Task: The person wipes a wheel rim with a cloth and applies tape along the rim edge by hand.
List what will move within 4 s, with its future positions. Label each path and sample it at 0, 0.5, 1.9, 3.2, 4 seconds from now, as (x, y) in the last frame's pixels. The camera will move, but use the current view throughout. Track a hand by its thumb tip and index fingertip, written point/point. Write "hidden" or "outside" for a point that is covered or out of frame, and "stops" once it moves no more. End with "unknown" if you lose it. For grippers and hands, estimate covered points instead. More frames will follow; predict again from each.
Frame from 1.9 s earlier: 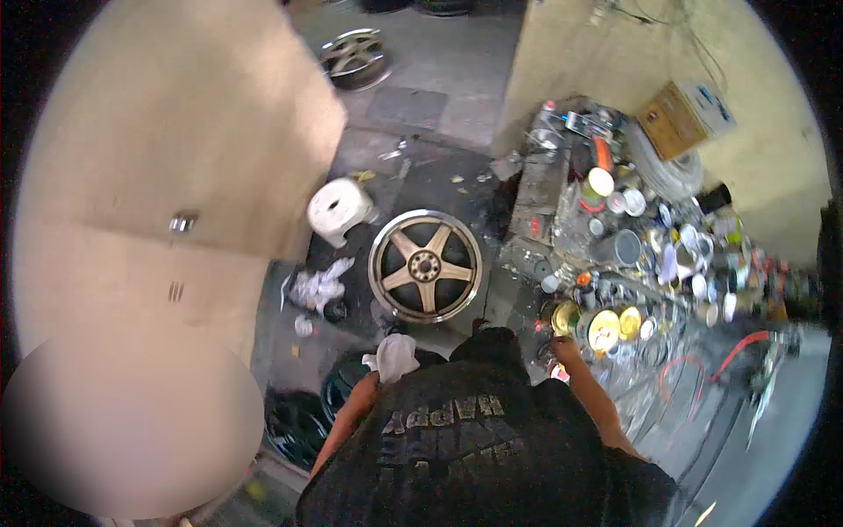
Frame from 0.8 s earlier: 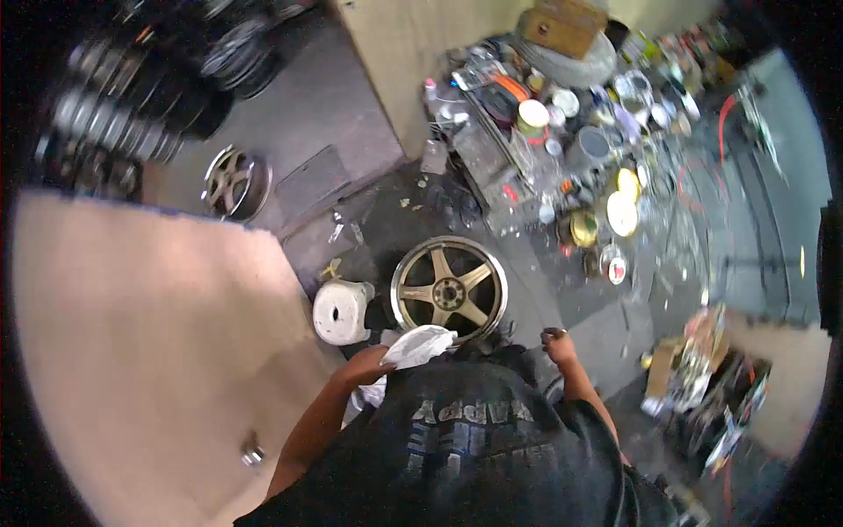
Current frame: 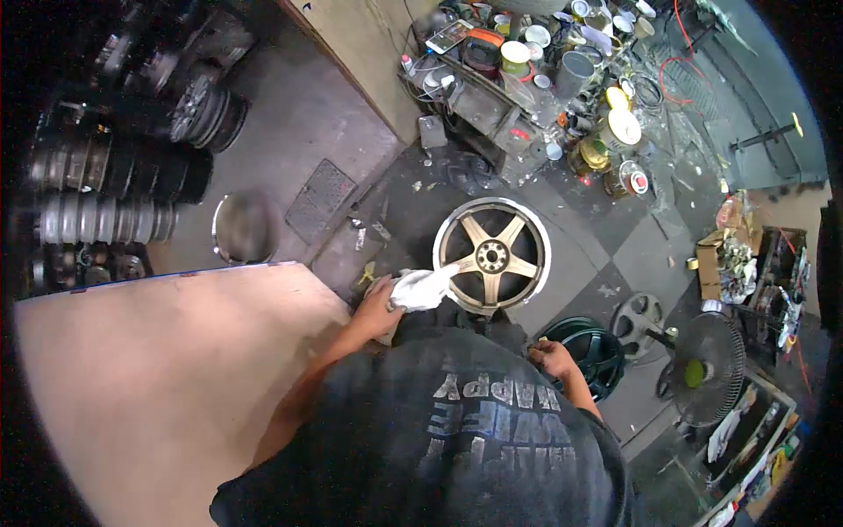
white cloth: (420, 289) (414, 260) (458, 255) (445, 269) (471, 302)
yellow masking tape roll: (537, 349) (517, 347) (528, 306) (512, 329) (528, 345)
left hand: (403, 310)/(396, 283) (407, 283)/(397, 266) (464, 237)/(463, 238) (459, 263)/(463, 261) (460, 307)/(467, 311)
right hand: (531, 348)/(532, 345) (507, 345)/(511, 348) (522, 300)/(523, 297) (514, 322)/(524, 316) (533, 343)/(541, 338)

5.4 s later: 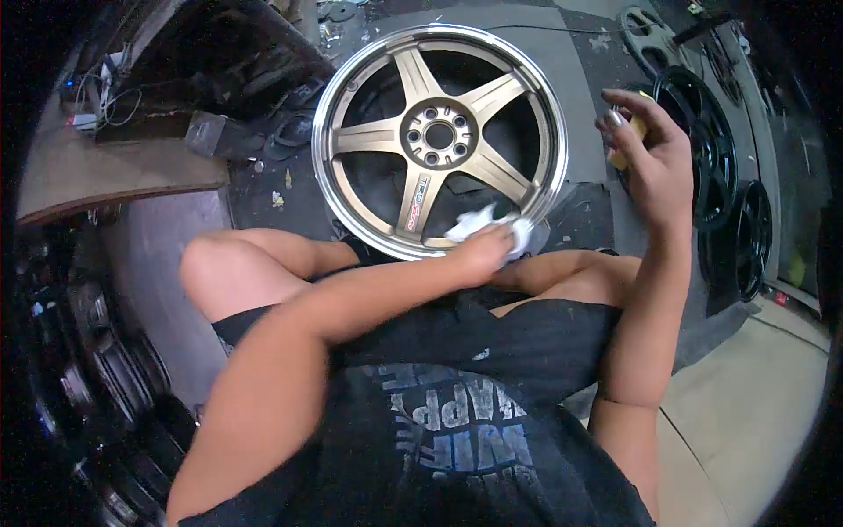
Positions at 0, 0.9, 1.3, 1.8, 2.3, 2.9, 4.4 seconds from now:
white cloth: (493, 231) (484, 232) (389, 227) (319, 160) (388, 250) (323, 161) (478, 34)
yellow masking tape roll: (627, 134) (617, 121) (602, 100) (595, 93) (602, 80) (661, 126) (681, 94)
left hand: (497, 261)/(510, 245) (492, 257)/(496, 250) (406, 266)/(412, 264) (312, 194)/(318, 193) (393, 271)/(397, 253) (330, 124)/(315, 122) (520, 82)/(522, 78)
right hand: (613, 116)/(604, 95) (602, 93)/(594, 74) (598, 64)/(584, 37) (569, 55)/(554, 33) (573, 77)/(558, 53) (653, 129)/(643, 102) (703, 122)/(679, 96)

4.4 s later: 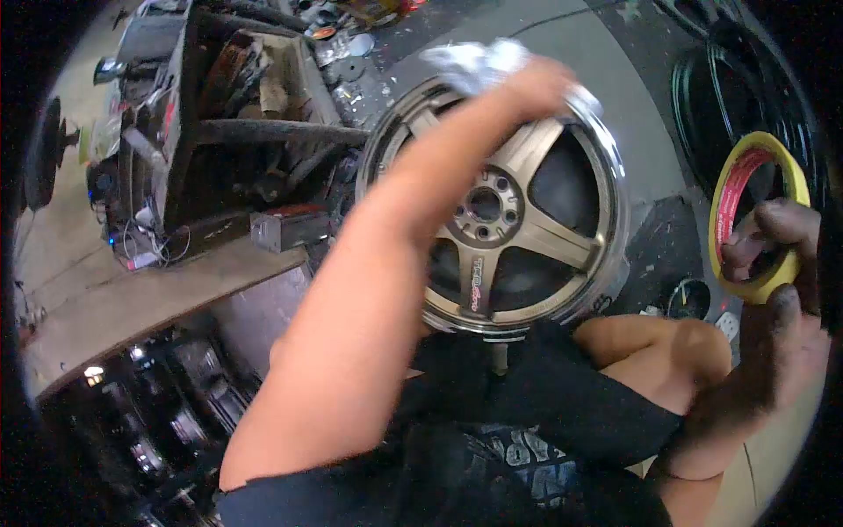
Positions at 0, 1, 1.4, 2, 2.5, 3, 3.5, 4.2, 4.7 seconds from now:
white cloth: (487, 66) (373, 236) (397, 116) (529, 91) (385, 108) (641, 151) (605, 122) (618, 187) (569, 346)
yellow masking tape roll: (760, 215) (778, 289) (788, 247) (749, 214) (781, 220) (776, 207) (793, 236) (745, 244) (695, 221)
left hand: (556, 111)/(557, 103) (362, 211)/(362, 218) (401, 110)/(389, 109) (597, 148)/(609, 121) (345, 100)/(355, 93) (646, 182)/(632, 143) (559, 97)/(528, 70) (595, 131)/(588, 127) (570, 334)/(584, 308)
right hand: (777, 315)/(757, 197) (751, 337)/(756, 263) (785, 306)/(774, 219) (727, 221)/(706, 158) (771, 210)/(751, 165) (763, 207)/(746, 158) (782, 226)/(763, 181) (727, 222)/(704, 164) (661, 193)/(637, 142)

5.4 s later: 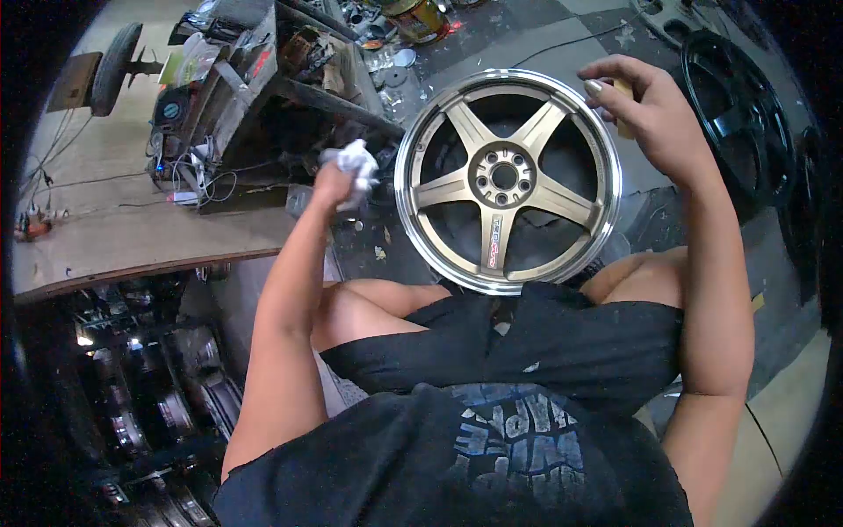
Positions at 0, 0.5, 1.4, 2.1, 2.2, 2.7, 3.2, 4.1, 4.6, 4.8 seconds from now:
white cloth: (353, 169) (415, 127) (449, 279) (393, 264) (393, 264) (366, 250) stops
yellow masking tape roll: (623, 107) (652, 82) (658, 114) (482, 187) (484, 197) (474, 180) (596, 125) (661, 122) (652, 117) (661, 121)
gold five-spoke wheel rim: (503, 175) (503, 175) (503, 175) (503, 175) (503, 175) (503, 176) (510, 148) (539, 137) (524, 146) (504, 157)
left hand: (364, 172)/(364, 169) (415, 135)/(410, 128) (439, 285)/(454, 280) (361, 277)/(370, 268) (365, 275)/(369, 268) (415, 223)/(410, 235) (398, 181)/(414, 166) (524, 135)/(509, 70) (500, 124)/(481, 69) (464, 145)/(451, 106)
right hand: (592, 90)/(583, 80) (633, 82)/(620, 73) (625, 115)/(623, 88) (491, 181)/(496, 172) (497, 199)/(499, 183) (492, 191)/(497, 170) (577, 137)/(588, 131) (662, 114)/(658, 112) (654, 114)/(650, 109) (663, 120)/(661, 109)

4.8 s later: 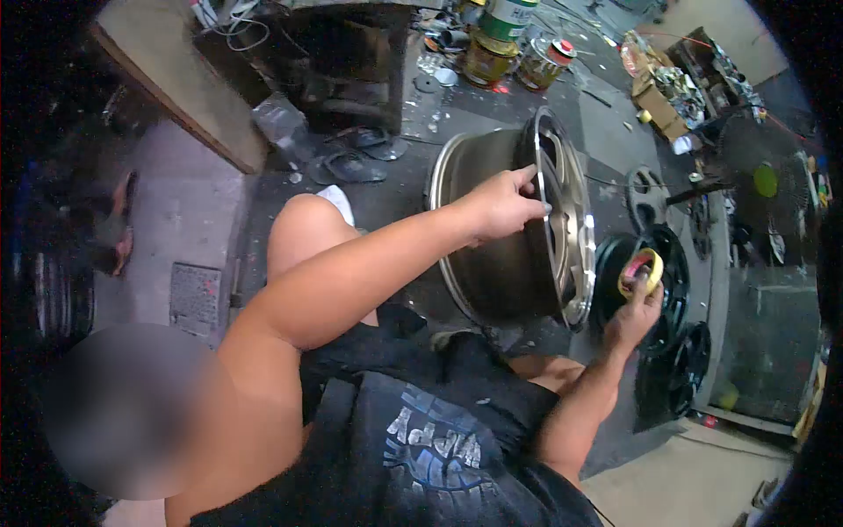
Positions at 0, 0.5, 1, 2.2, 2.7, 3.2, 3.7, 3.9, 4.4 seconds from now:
yellow masking tape roll: (640, 274) (603, 242) (487, 241) (470, 236) (465, 237) (473, 238) (474, 244) (490, 250) (481, 263)
gold five-spoke wheel rim: (516, 224) (474, 227) stops
left hand: (542, 209)/(538, 173) (405, 209)/(398, 216) (458, 202)/(462, 203) (458, 242)/(467, 223) (458, 249)/(461, 230) (458, 247)/(465, 233) (460, 237)/(480, 220) (462, 233)/(477, 220) (455, 257)/(471, 251)
right hand: (645, 276)/(642, 268) (601, 250)/(603, 242) (477, 273)/(482, 255) (490, 258)/(496, 239) (488, 256)/(495, 241) (492, 251)/(501, 237) (475, 271)/(481, 264) (474, 269)/(481, 263) (465, 286)/(476, 278)

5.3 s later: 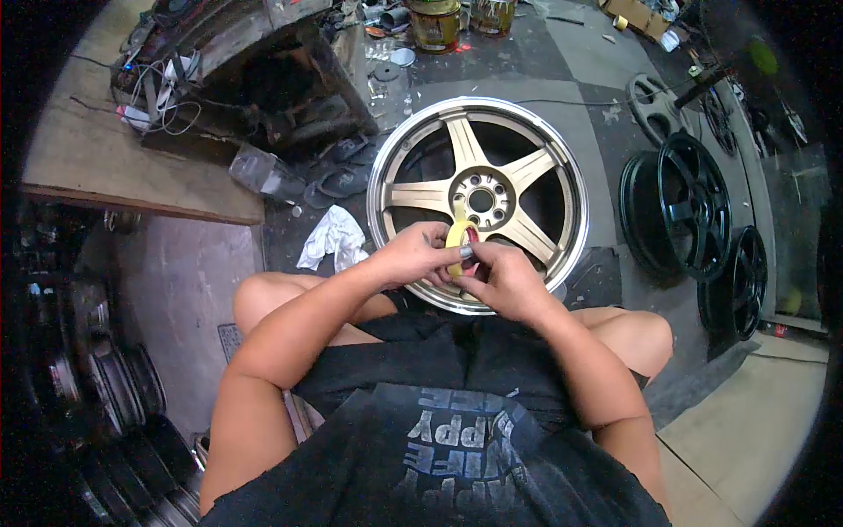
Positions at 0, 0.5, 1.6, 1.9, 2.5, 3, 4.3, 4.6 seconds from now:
yellow masking tape roll: (461, 249) (481, 237) (506, 328) (493, 323) (492, 319) (491, 323) (489, 297) (492, 299)
left hand: (464, 247)/(460, 249) (449, 230)/(454, 212) (387, 211)/(376, 205) (386, 219)/(375, 211) (383, 220)/(374, 213) (375, 193)/(368, 186) (380, 210)/(381, 201) (383, 218)/(383, 205)
right hand: (461, 275)/(470, 258) (475, 259)/(471, 244) (517, 342)/(518, 336) (513, 334)/(510, 332) (509, 332)/(505, 330) (511, 327)/(508, 325) (504, 305)/(504, 307) (507, 309)/(508, 311)

